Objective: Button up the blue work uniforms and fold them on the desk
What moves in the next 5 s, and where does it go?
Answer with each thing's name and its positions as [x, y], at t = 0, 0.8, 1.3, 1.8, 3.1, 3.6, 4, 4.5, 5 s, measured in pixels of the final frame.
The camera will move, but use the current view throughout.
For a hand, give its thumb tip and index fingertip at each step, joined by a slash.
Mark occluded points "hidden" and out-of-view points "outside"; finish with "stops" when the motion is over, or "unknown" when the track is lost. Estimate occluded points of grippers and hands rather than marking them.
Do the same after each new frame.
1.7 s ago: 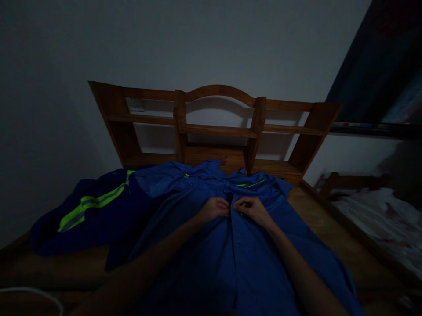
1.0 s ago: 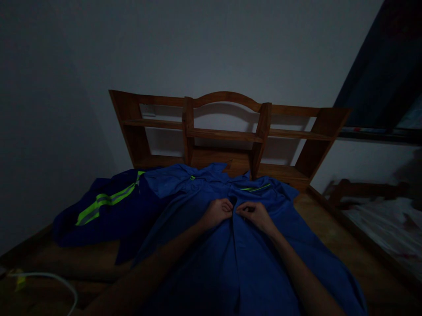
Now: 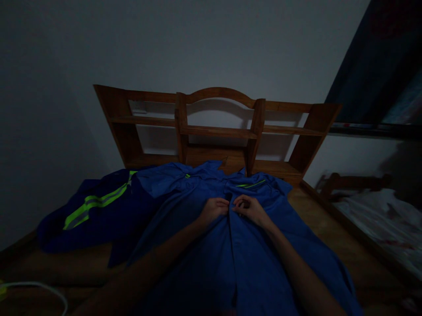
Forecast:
right hand: [233, 210]/[235, 204] [235, 205]/[233, 205] [233, 210]/[234, 205] [233, 210]/[233, 206] [234, 210]/[237, 215] [236, 208]/[239, 213] [238, 202]/[242, 213] stops

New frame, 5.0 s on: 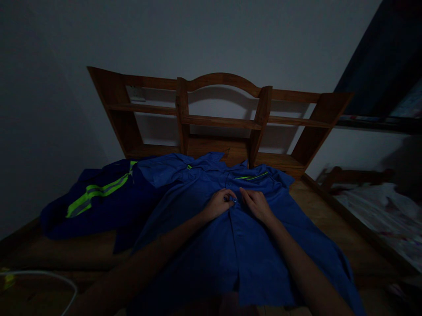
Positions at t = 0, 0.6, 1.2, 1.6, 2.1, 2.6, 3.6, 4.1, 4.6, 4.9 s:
left hand: [232, 204]/[237, 199] [236, 204]/[235, 197] [236, 202]/[234, 197] [236, 203]/[236, 198] [234, 202]/[236, 198] [228, 201]/[235, 195] [243, 252]/[253, 237] [240, 244]/[246, 231] [238, 242]/[243, 241] [241, 237]/[240, 238]
right hand: [242, 191]/[246, 203] [242, 192]/[246, 204] [242, 192]/[246, 204] [242, 192]/[246, 204] [242, 192]/[246, 204] [245, 190]/[247, 203] [262, 249]/[253, 244] [264, 246]/[253, 239] [262, 251]/[251, 244] [262, 250]/[251, 242]

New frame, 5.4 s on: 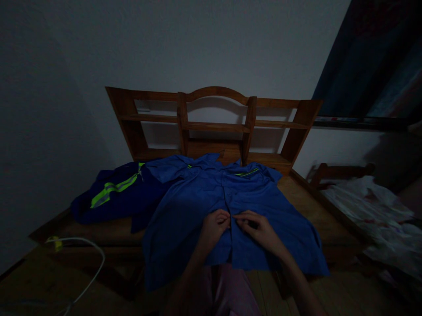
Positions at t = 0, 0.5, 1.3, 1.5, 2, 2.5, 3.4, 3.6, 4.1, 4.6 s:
right hand: [240, 222]/[234, 218] [237, 218]/[236, 219] [240, 218]/[237, 216] [239, 218]/[236, 215] [237, 218]/[236, 215] [236, 220]/[236, 215] [237, 219]/[236, 215] [237, 220]/[236, 216] [236, 215]/[236, 217] [231, 210]/[231, 216]

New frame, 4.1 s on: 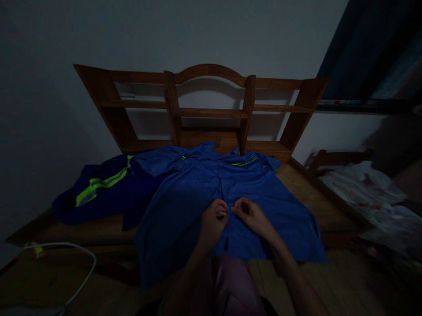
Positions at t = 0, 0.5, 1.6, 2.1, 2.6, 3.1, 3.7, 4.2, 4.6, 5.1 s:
left hand: [227, 216]/[228, 210] [229, 212]/[225, 204] [227, 212]/[225, 204] [225, 212]/[227, 204] [226, 211]/[226, 203] [227, 211]/[230, 205] [227, 211]/[229, 206] [225, 206]/[226, 201] [212, 249]/[213, 244] unknown
right hand: [235, 208]/[235, 210] [230, 204]/[230, 210] [229, 205]/[230, 210] [230, 205]/[231, 210] [231, 201]/[234, 209] [231, 204]/[232, 209] [231, 203]/[232, 207] [245, 197]/[247, 204] [247, 271]/[238, 256] [243, 263]/[236, 251]

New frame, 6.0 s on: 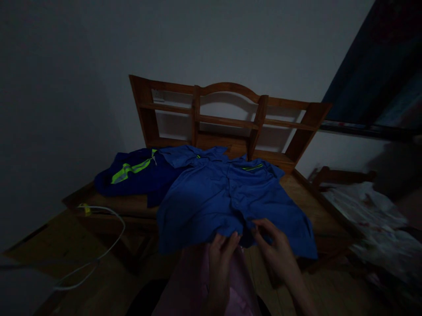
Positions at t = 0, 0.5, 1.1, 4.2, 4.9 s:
left hand: [236, 238]/[235, 233] [238, 234]/[238, 241] [237, 237]/[239, 245] unknown
right hand: [255, 229]/[250, 225] [251, 236]/[245, 232] [253, 230]/[246, 236] [249, 235]/[246, 237] [249, 231]/[248, 239]

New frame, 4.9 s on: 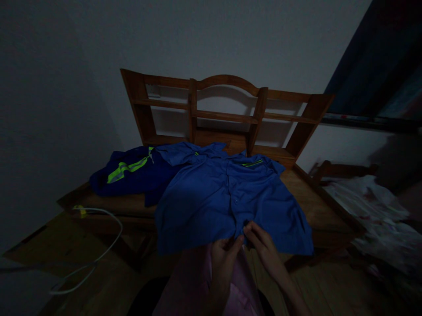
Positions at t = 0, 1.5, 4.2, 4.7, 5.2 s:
blue short-sleeved work shirt: [230, 194] [230, 195] hidden hidden [247, 197]
left hand: [243, 238]/[242, 234] [167, 247]/[160, 232] unknown
right hand: [248, 229]/[248, 238] [307, 240]/[303, 238] unknown

